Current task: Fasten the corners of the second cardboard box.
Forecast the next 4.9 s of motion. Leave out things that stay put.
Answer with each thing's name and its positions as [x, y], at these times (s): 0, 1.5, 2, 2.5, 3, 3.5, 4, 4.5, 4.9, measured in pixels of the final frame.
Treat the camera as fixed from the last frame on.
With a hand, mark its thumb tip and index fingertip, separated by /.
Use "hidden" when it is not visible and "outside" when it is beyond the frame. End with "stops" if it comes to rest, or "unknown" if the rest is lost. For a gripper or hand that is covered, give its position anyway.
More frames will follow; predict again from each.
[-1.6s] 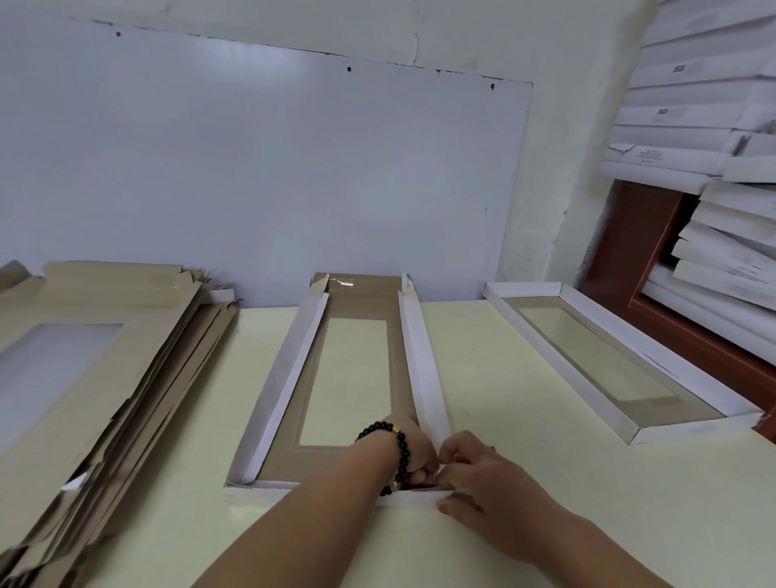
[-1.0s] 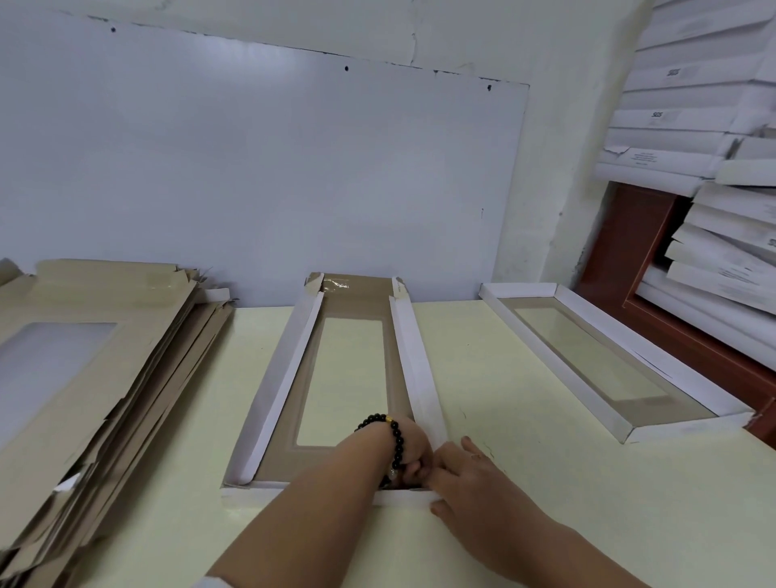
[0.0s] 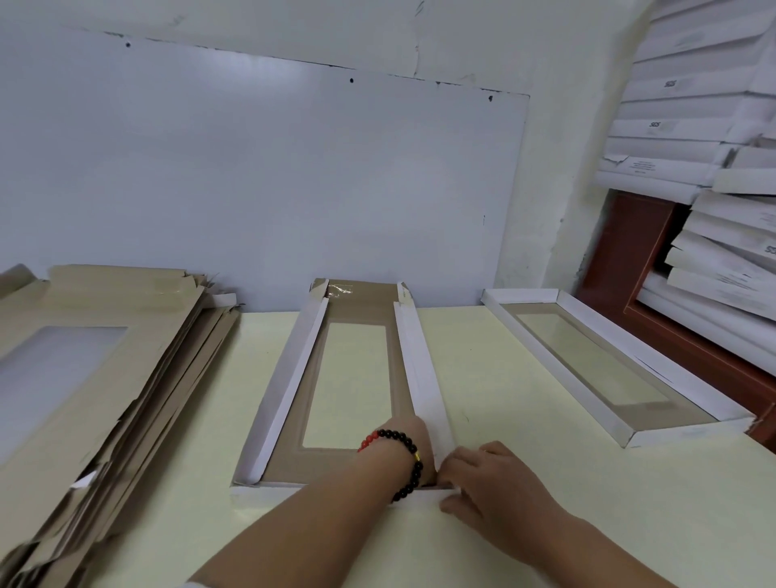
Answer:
white windowed cardboard box: [350, 388] [401, 398] [379, 387] [390, 397] [388, 403] [391, 383] [389, 387] stops
left hand: [421, 460]/[410, 467] [334, 470]/[337, 474] [287, 418]/[294, 420] [424, 473]/[440, 467] [381, 472]/[399, 471] [307, 426]/[327, 414] [297, 488]/[334, 476] [287, 515]/[320, 525] [295, 514]/[329, 513]
right hand: [446, 528]/[443, 504] [469, 437]/[466, 444] [505, 442]/[498, 450] [440, 495]/[474, 492] [486, 385]/[491, 381] [473, 418]/[464, 408] [520, 464]/[475, 469] [508, 496]/[480, 494] [525, 497]/[491, 502]

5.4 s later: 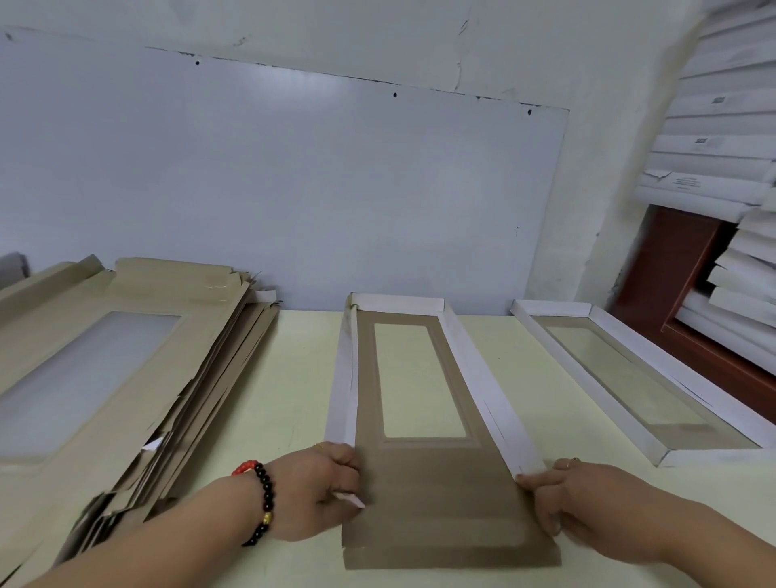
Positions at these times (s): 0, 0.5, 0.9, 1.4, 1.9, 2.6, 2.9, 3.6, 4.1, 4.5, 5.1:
left hand: [357, 496]/[358, 496] [340, 474]/[350, 471] [325, 467]/[347, 466] [365, 450]/[362, 458] [371, 456]/[367, 455] [360, 462]/[374, 451] [354, 497]/[389, 423] [381, 488]/[387, 433] [370, 430]/[366, 417] [378, 433]/[367, 444] [377, 492]/[367, 485]
right hand: [550, 508]/[535, 514] [518, 487]/[516, 481] [521, 473]/[504, 480] [507, 469]/[509, 473] [505, 467]/[518, 473] [508, 481]/[488, 464] [546, 501]/[487, 444] [516, 476]/[483, 450] [515, 449]/[508, 437] [511, 449]/[516, 460] [501, 464]/[502, 466]

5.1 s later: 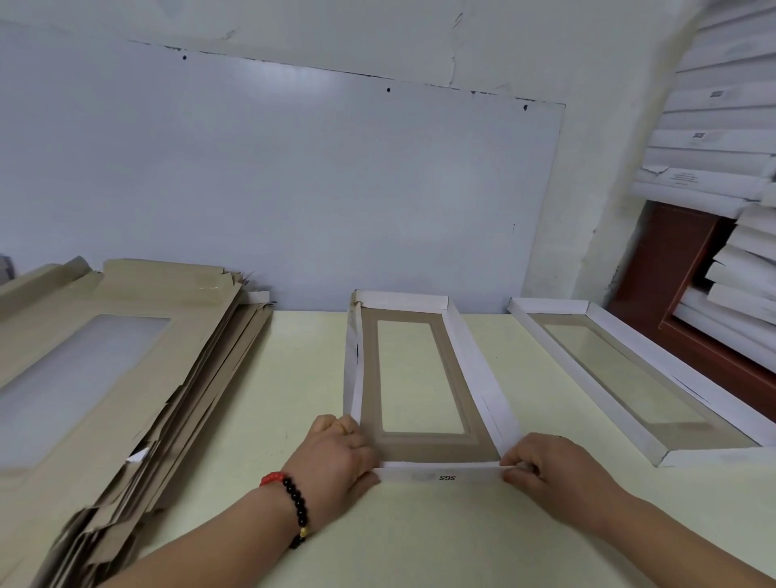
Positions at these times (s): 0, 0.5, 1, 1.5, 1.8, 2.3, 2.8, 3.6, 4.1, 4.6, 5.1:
white windowed cardboard box: [418, 379] [424, 380] [423, 379] [424, 378] [424, 377] [424, 377] [420, 377] [407, 377] [386, 382] stops
left hand: [373, 499]/[362, 492] [387, 457]/[394, 451] [376, 454]/[387, 450] [363, 463]/[373, 466] [365, 465]/[379, 456] [359, 458]/[383, 442] [357, 457]/[380, 431] [321, 440]/[336, 431] [390, 475]/[406, 470] [392, 477]/[413, 468] [391, 482]/[420, 467]
right hand: [499, 467]/[501, 469] [437, 467]/[429, 459] [459, 464]/[465, 457] [470, 472]/[500, 472] [389, 396]/[379, 426] [380, 386]/[371, 420] [360, 411]/[358, 438] [479, 493]/[478, 482] [458, 491]/[431, 467] [443, 465]/[422, 463] [436, 471]/[426, 470]

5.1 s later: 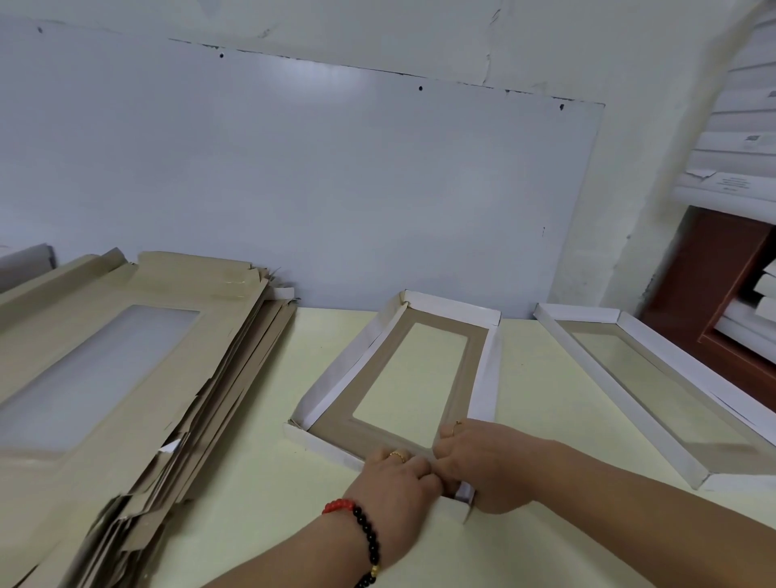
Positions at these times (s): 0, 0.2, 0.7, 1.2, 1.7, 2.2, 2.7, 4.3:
white windowed cardboard box: [412, 384] [413, 385] [422, 387] [426, 388] [425, 389] [427, 391] [435, 402] [455, 488]
left hand: [414, 487]/[444, 473] [411, 488]/[446, 469] [415, 491]/[451, 479] [432, 497]/[449, 494] [438, 500]/[467, 494] [466, 502]/[467, 480] outside/[421, 558] [405, 404]/[413, 401]
right hand: [460, 479]/[450, 477] [467, 481]/[459, 484] [468, 499]/[463, 495] [466, 503]/[463, 502] [469, 504]/[466, 497] [492, 467]/[473, 472] [450, 495]/[447, 495] [421, 400]/[424, 367]

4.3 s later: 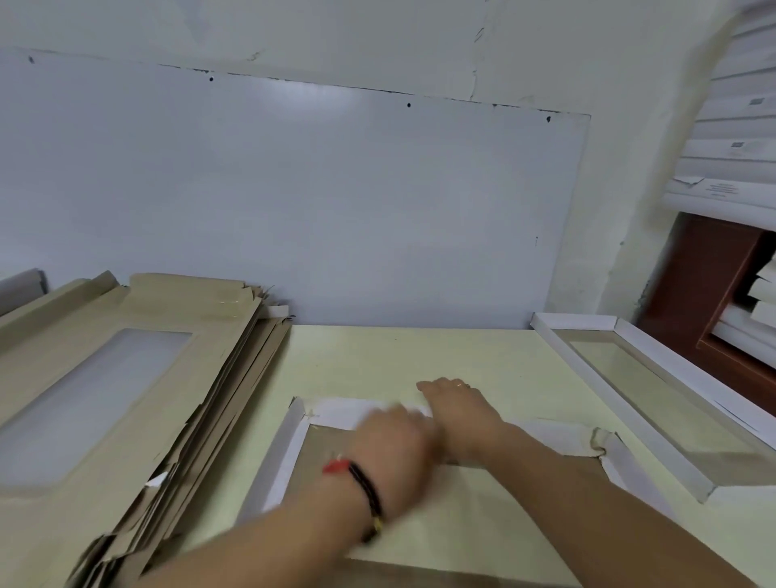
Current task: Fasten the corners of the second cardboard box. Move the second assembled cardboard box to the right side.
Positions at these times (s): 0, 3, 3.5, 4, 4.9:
white windowed cardboard box: [455, 509] hidden hidden [654, 376] [654, 376]

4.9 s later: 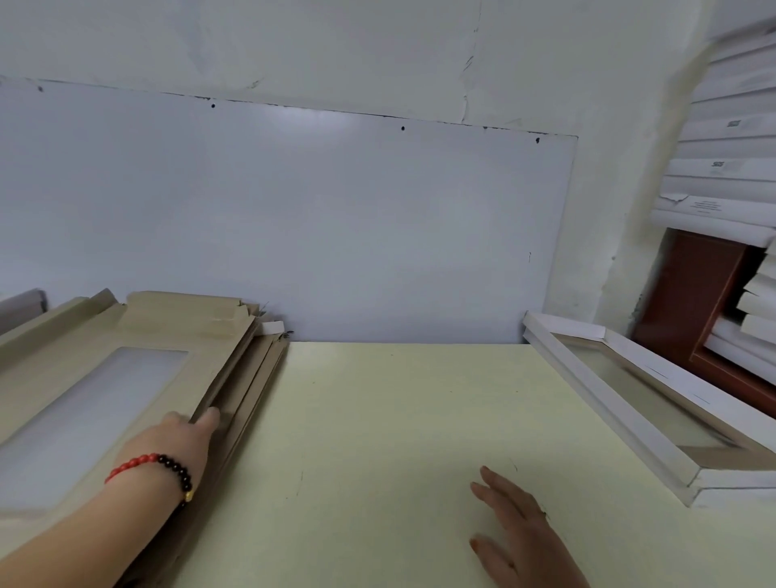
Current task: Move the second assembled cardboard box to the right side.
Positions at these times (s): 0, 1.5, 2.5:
flat brown windowed box blank: [91, 422] [73, 404] [76, 425]
left hand: [173, 464]/[214, 411] [168, 406]/[165, 385] [177, 404]/[161, 449]
right hand: [471, 548]/[467, 487] outside/[459, 522] outside/[457, 532]

